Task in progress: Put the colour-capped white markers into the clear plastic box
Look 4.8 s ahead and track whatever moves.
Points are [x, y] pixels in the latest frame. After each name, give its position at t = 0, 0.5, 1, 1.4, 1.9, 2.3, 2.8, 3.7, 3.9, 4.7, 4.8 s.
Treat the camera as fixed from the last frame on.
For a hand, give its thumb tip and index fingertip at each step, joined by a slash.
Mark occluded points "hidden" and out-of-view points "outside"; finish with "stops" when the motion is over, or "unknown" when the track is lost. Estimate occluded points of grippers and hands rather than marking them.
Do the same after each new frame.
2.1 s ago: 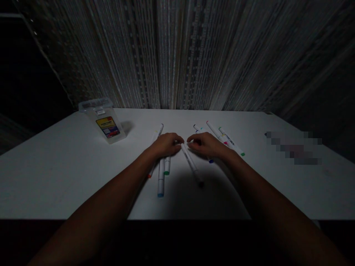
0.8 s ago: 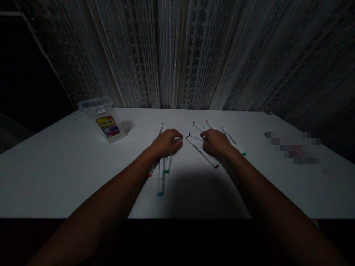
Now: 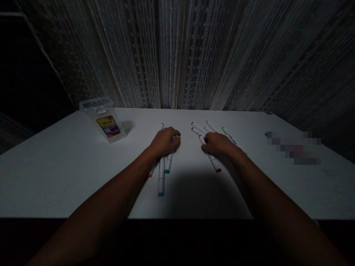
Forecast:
white marker with dark red caps: [210, 154] [212, 153] [213, 155] hidden hidden hidden [211, 141] [205, 145] [203, 143] [195, 137] [195, 137]
white marker with emerald green caps: [169, 157] [190, 153] [195, 148] [204, 146] [211, 144] [213, 143] [204, 148] [204, 148] [204, 148] [198, 156] [198, 157]
left hand: [179, 140]/[180, 136] [181, 141]/[184, 138] [181, 142]/[185, 139] [181, 143]/[185, 139] [183, 143]/[185, 140] [183, 143]/[185, 140] [182, 143]/[185, 140] [182, 143]/[185, 140] [183, 145]/[187, 137] [186, 150]/[192, 140] [184, 146]/[188, 138]
right hand: [204, 146]/[205, 142] [204, 138]/[205, 135] [193, 144]/[195, 141] [203, 143]/[204, 139] [205, 139]/[206, 136] [206, 140]/[206, 138] [209, 138]/[209, 137] [206, 142]/[204, 140] [205, 145]/[202, 142] [195, 143]/[194, 140] [194, 147]/[192, 143]

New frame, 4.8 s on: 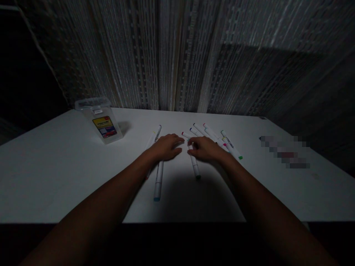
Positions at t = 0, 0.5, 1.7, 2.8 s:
white marker with dark red caps: [191, 140] [197, 137] stops
white marker with emerald green caps: [194, 160] [210, 156] stops
white marker with light blue caps: [159, 176] [159, 176] [160, 174] [173, 168]
left hand: [181, 149]/[185, 141] [177, 143]/[177, 139] [171, 144]/[168, 140] [177, 146]/[178, 140]
right hand: [191, 150]/[189, 146] [202, 146]/[198, 145] [201, 144]/[201, 144] [199, 144]/[199, 144]

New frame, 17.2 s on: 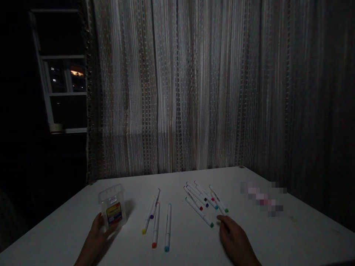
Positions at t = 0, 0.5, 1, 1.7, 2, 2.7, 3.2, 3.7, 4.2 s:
white marker with dark red caps: [192, 197] [192, 197] [187, 200] [186, 200] [186, 200] [185, 200] stops
white marker with emerald green caps: [199, 211] [199, 211] [189, 223] [188, 226] [188, 226] [193, 206] [191, 204] [189, 202] [189, 202]
white marker with light blue caps: [168, 227] [170, 225] [180, 220] [178, 222] [178, 222] [179, 218] [180, 218] [179, 217] [179, 222]
white marker with orange caps: [156, 225] [162, 216] [174, 214] hidden hidden hidden [176, 221] [176, 220] hidden
white marker with purple caps: [155, 203] [155, 203] [167, 197] [178, 195] [178, 195] [177, 196] stops
white marker with yellow caps: [149, 216] [154, 206] [164, 199] [171, 195] [171, 195] [171, 195] hidden hidden hidden
white marker with dark blue caps: [196, 195] [196, 195] [190, 199] [189, 200] [189, 199] [188, 199] [185, 198] stops
white marker with black caps: [196, 191] [196, 191] [192, 193] [190, 193] [190, 193] [189, 189] stops
white marker with turquoise caps: [206, 196] [204, 196] [196, 200] [195, 201] [196, 200] [193, 194] [194, 197] [194, 200] [194, 200]
white marker with pink caps: [204, 190] [204, 190] [197, 190] [195, 191] [195, 192] [195, 189] [198, 188] [198, 197] [196, 196]
white marker with bright green caps: [218, 198] [212, 193] [202, 190] hidden hidden hidden [208, 202] hidden hidden
white marker with lime yellow caps: [219, 205] [213, 211] [208, 215] [209, 217] [209, 217] hidden hidden [211, 216] [209, 213]
right hand: [220, 223]/[215, 215] [208, 204]/[211, 195] [199, 196]/[201, 191] [199, 202]/[198, 194] [200, 200]/[199, 195] [191, 198]/[192, 199] [193, 194]/[193, 197] [203, 196]/[203, 191] [203, 197]/[200, 193]

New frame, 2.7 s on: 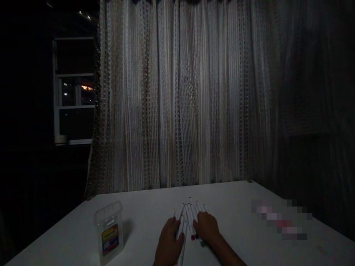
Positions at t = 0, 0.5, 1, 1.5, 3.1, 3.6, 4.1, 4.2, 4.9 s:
white marker with orange caps: hidden [179, 249] [179, 247] hidden [178, 234] stops
white marker with turquoise caps: [198, 214] [199, 218] [200, 222] stops
white marker with pink caps: [200, 208] [203, 207] [204, 217] stops
white marker with lime yellow caps: hidden hidden [220, 243] [217, 239] [216, 238] [217, 239] [216, 237] [215, 240] [215, 240]
left hand: [179, 235]/[179, 221] [178, 229]/[177, 216] [177, 236]/[177, 220] [178, 235]/[178, 220] [175, 227]/[174, 220] [177, 228]/[176, 219] unknown
right hand: [196, 219]/[197, 220] [198, 215]/[198, 218] [210, 216]/[209, 210] [209, 218]/[205, 213] [209, 217]/[206, 211] [209, 217]/[206, 210] [205, 212]/[205, 206] [206, 213]/[205, 208] [207, 216]/[205, 209]

